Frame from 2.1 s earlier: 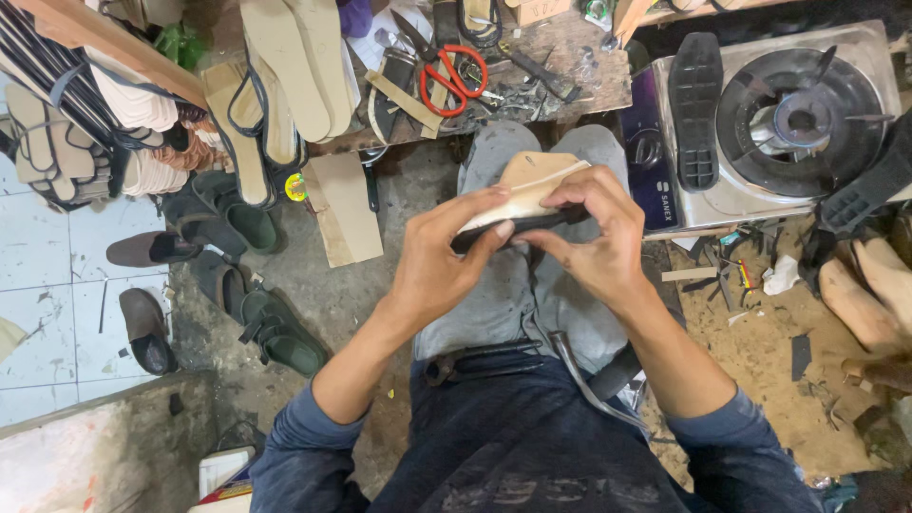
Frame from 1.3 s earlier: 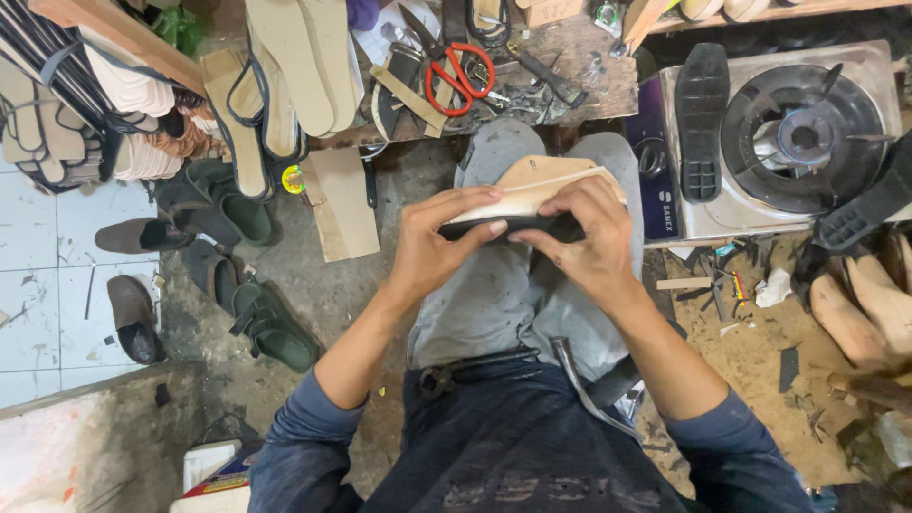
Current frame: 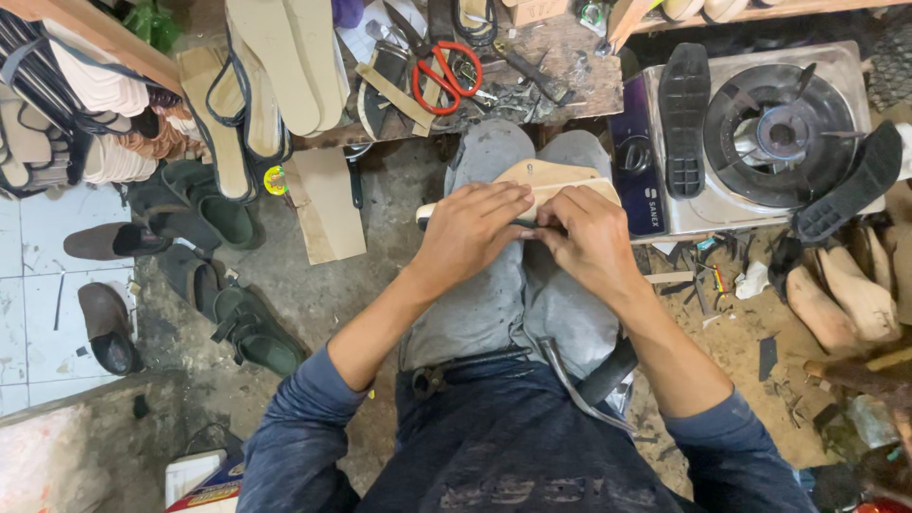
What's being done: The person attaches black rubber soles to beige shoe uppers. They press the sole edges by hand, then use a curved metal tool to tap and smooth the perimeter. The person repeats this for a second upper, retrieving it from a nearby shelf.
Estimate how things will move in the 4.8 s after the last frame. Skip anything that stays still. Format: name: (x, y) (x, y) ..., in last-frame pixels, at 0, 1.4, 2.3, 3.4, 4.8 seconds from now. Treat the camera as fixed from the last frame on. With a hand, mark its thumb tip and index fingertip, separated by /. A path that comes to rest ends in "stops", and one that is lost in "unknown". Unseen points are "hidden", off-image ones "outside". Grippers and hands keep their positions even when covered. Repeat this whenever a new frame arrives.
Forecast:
left hand: (522, 236)/(531, 198) (537, 233)/(534, 220) (537, 236)/(541, 212) (531, 232)/(525, 223) (510, 242)/(513, 197)
right hand: (540, 231)/(550, 219) (581, 249)/(583, 193) (567, 238)/(575, 200) (549, 231)/(560, 209) (526, 236)/(540, 204)

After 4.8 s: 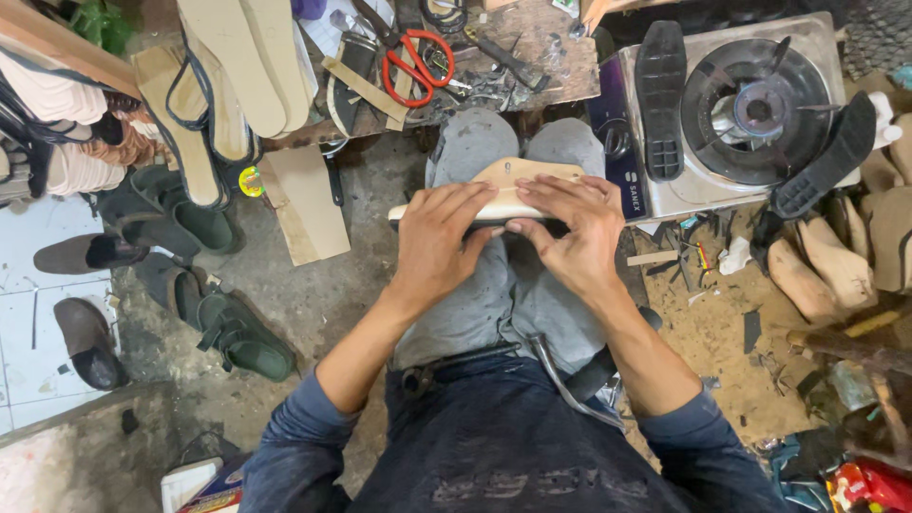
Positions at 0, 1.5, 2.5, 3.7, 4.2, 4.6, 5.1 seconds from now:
beige shoe with black sole on a wooden last: (506, 201) (505, 198) (519, 173) (504, 166) (483, 146) (480, 132) (505, 186)
left hand: (493, 234)/(493, 189) (451, 219)/(436, 185) (475, 136)/(467, 146) (511, 190)/(483, 126) (501, 172)/(471, 103) (499, 152)/(453, 85) (462, 144)/(459, 82)
right hand: (509, 227)/(521, 194) (568, 217)/(567, 176) (570, 206)/(579, 136) (499, 165)/(505, 112) (479, 148)/(493, 81) (488, 153)/(515, 49) (562, 251)/(495, 217)

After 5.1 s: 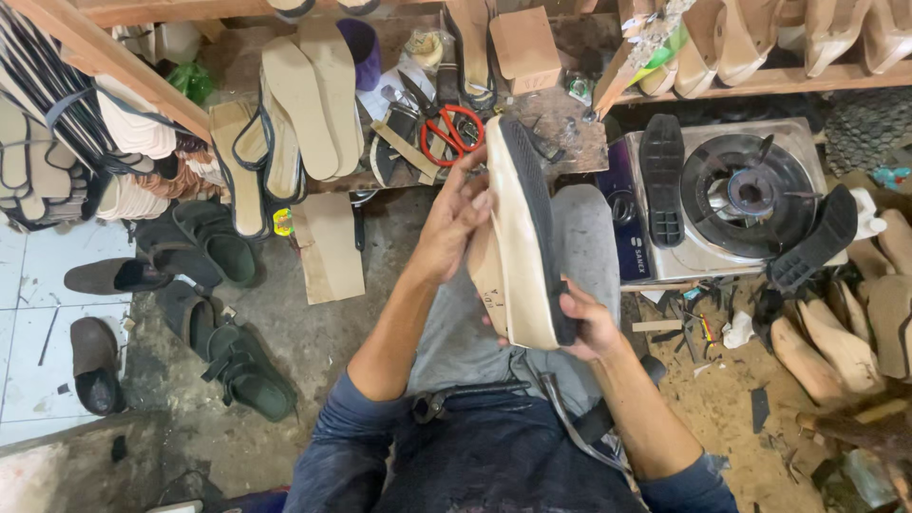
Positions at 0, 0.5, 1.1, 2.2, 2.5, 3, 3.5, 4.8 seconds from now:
beige shoe with black sole on a wooden last: (522, 239) (527, 255) (533, 254) (525, 342) (525, 350) (524, 360) (526, 357) (574, 249)
curved metal hammer with black handle: (593, 423) (593, 423) (593, 423) (676, 417) (642, 348) (640, 346) (631, 340) (673, 284)
left hand: (486, 199)/(486, 149) (511, 214)/(502, 163) (519, 214)/(514, 165) (535, 234)/(551, 263) (532, 230)/(569, 269) (531, 243)/(566, 285) (528, 245)/(565, 290) (593, 179)/(645, 191)
right hand: (572, 302)/(509, 268) (583, 301)/(503, 284) (588, 304)/(506, 283) (621, 416)/(639, 410) (630, 322)/(605, 308) (601, 331)/(587, 322) (607, 319)/(593, 313) (672, 288)/(661, 260)

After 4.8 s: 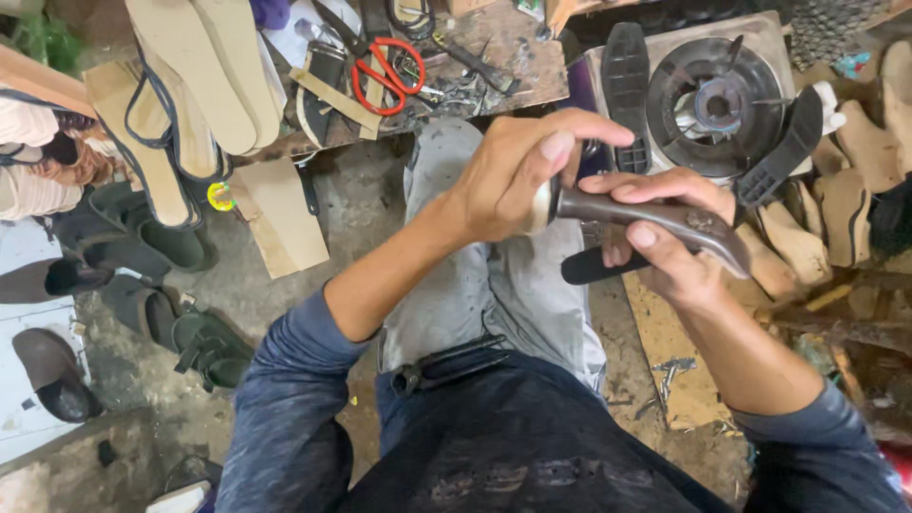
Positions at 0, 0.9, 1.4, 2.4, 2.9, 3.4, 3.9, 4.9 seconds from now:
beige shoe with black sole on a wooden last: (539, 207) (497, 241) (501, 245) (509, 237) (515, 239) (518, 244) (521, 255) (518, 280)
curved metal hammer with black handle: (644, 228) (647, 335) (680, 293) (652, 366) (639, 348) (639, 333) (634, 298) (615, 263)
left hand: (552, 127)/(611, 129) (562, 211)/(592, 235) (567, 243)/(592, 248) (531, 254)/(508, 245) (542, 272)/(506, 249) (547, 286)/(512, 258) (548, 304)/(503, 270) (536, 318)/(508, 275)
right hand: (644, 232)/(631, 202) (616, 313)/(605, 288) (615, 305)/(601, 280) (617, 348)/(609, 327) (617, 332)/(610, 317) (611, 318)/(605, 308) (604, 284)/(600, 279) (605, 234)/(583, 229)

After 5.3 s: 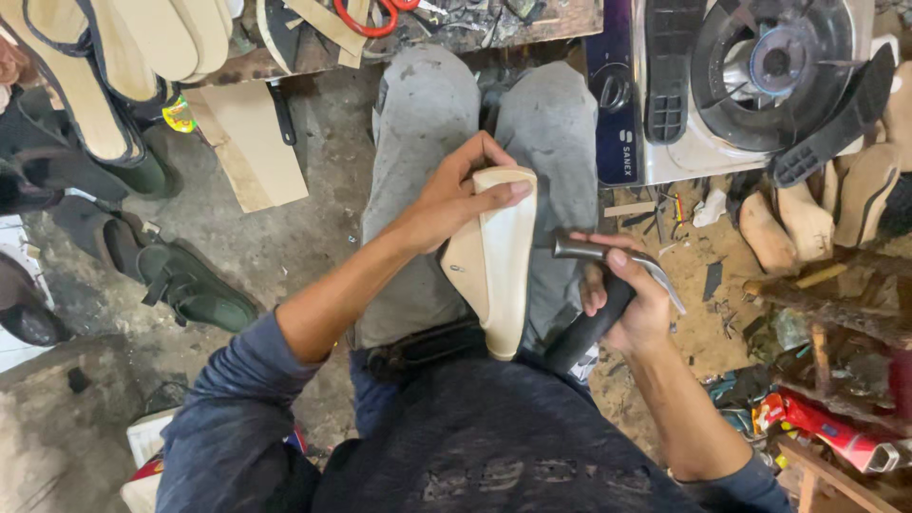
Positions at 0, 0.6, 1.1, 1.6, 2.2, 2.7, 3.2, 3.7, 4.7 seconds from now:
beige shoe with black sole on a wooden last: (496, 259) (493, 261) (497, 264) (497, 258) (517, 199) (512, 226) (497, 224) stops
curved metal hammer with black handle: (610, 281) (609, 282) (614, 258) (630, 202) (619, 257) (637, 298) (641, 280) (618, 340) (617, 298)
left hand: (517, 192)/(513, 170) (522, 193)/(529, 182) (526, 212)/(533, 194) (513, 188)/(524, 177) (537, 150)/(542, 146) (531, 227)/(512, 226) (515, 248)/(503, 247) (496, 254)/(501, 234) (506, 270)/(493, 243)
right hand: (619, 258)/(597, 240) (593, 265)/(581, 249) (604, 240)/(593, 226) (597, 188)/(586, 177) (649, 256)/(630, 214) (625, 300)/(616, 263) (617, 283)/(599, 254) (610, 317)/(589, 303) (574, 279)/(566, 272)

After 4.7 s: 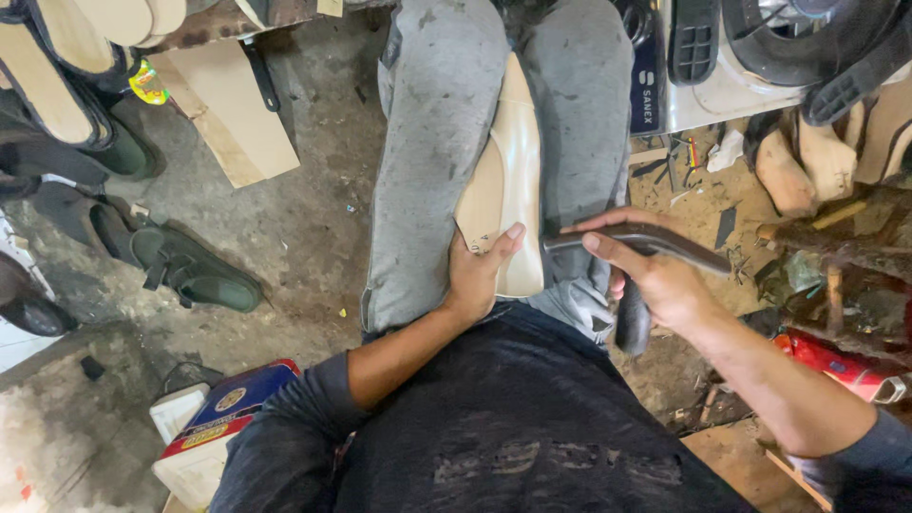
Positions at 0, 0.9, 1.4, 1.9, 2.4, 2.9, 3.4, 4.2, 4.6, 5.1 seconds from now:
beige shoe with black sole on a wooden last: (503, 185) (507, 201) (507, 208) (512, 189) (499, 79) (504, 75) (500, 69) (496, 31) (491, 42) (491, 41)
curved metal hammer with black handle: (636, 256) (627, 192) (637, 106) (641, 162) (679, 131) (678, 131) (621, 119) outside (693, 214) (618, 119)
left hand: (515, 232)/(500, 204) (518, 245)/(507, 223) (519, 250)/(512, 232) (509, 245)/(504, 207) (380, 62)/(394, 34) (414, 41)/(396, 14) (430, 43)/(407, 20) (384, 12)/outside (381, 20)/outside (376, 20)/outside
right hand: (589, 239)/(579, 232) (593, 157)/(590, 150) (554, 113)/(555, 106) (645, 122)/(623, 110) (642, 110)/(642, 92) (597, 122)/(597, 90) (535, 115)/(525, 84) outside/(847, 230) (626, 239)/(615, 188) (595, 139)/(602, 111)

